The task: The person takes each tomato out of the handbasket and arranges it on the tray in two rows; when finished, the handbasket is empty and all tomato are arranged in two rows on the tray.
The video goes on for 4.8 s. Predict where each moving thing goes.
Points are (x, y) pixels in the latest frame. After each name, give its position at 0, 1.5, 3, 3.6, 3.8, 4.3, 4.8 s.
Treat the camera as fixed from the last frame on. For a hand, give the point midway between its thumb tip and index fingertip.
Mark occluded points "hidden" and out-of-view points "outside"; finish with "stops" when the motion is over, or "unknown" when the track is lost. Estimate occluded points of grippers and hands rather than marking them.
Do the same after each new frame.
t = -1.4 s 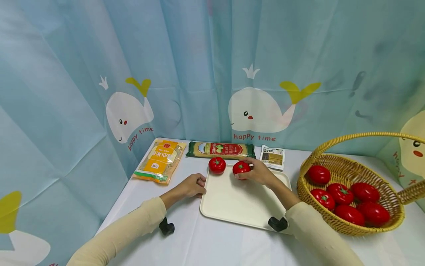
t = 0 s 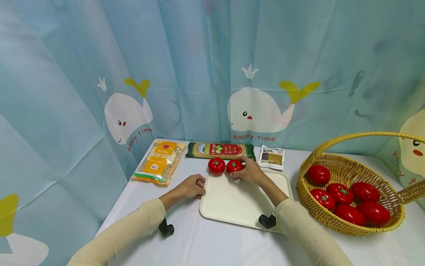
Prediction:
right hand: (241, 166) (250, 163) (314, 182) (335, 172) (335, 166) (331, 161) (328, 163)

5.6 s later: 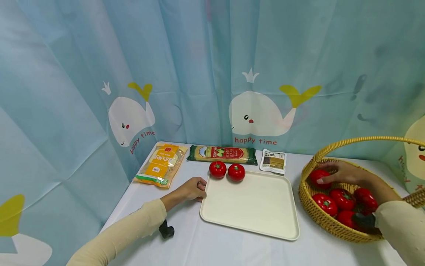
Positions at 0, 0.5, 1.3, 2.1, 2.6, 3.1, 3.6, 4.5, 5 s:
red tomato: (320, 178) (321, 178) (322, 175) (331, 176) (333, 176) (330, 183) (323, 194) (294, 192) (285, 190)
right hand: (326, 174) (326, 176) (327, 173) (338, 174) (341, 174) (336, 179) (327, 189) (296, 192) (286, 184)

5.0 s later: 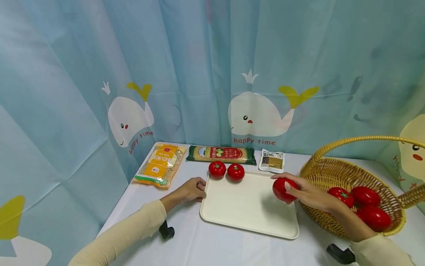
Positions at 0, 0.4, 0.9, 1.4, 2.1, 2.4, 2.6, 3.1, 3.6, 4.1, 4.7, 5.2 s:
red tomato: (286, 189) (281, 186) (277, 186) (273, 185) (266, 180) (263, 179) (261, 179) (258, 176) stops
right hand: (286, 183) (281, 185) (277, 183) (273, 181) (268, 178) (265, 175) stops

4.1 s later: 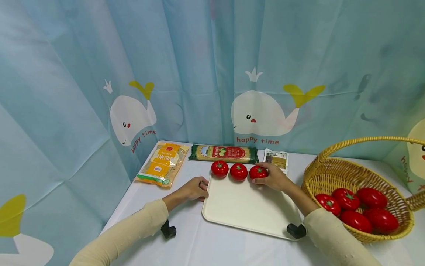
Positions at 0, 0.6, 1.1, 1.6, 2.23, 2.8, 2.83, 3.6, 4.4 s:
right hand: (262, 173) (264, 173) (265, 174) (266, 172) (275, 171) (296, 182) (297, 183) (340, 185) (349, 181)

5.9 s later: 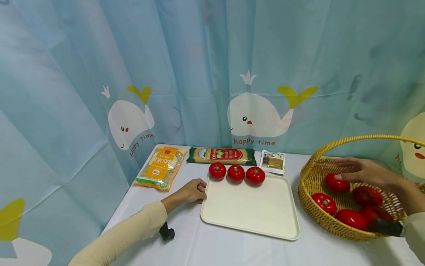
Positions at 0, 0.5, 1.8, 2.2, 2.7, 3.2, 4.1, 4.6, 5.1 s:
red tomato: (337, 183) (337, 183) (334, 181) (333, 178) (331, 175) (334, 174) (334, 177) (336, 184) (330, 192)
right hand: (345, 169) (344, 175) (340, 181) (338, 178) (337, 174) (339, 171) (338, 174) (341, 181) (334, 189)

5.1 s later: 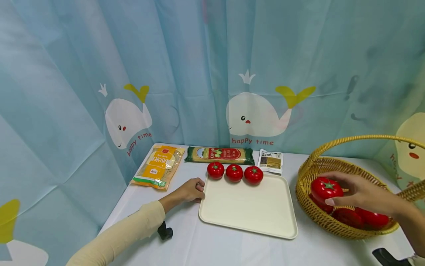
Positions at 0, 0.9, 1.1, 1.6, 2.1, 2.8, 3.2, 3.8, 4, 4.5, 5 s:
red tomato: (327, 191) (298, 189) (291, 187) (277, 182) (274, 180) stops
right hand: (331, 188) (303, 186) (296, 185) (282, 180) (280, 178) (281, 178) stops

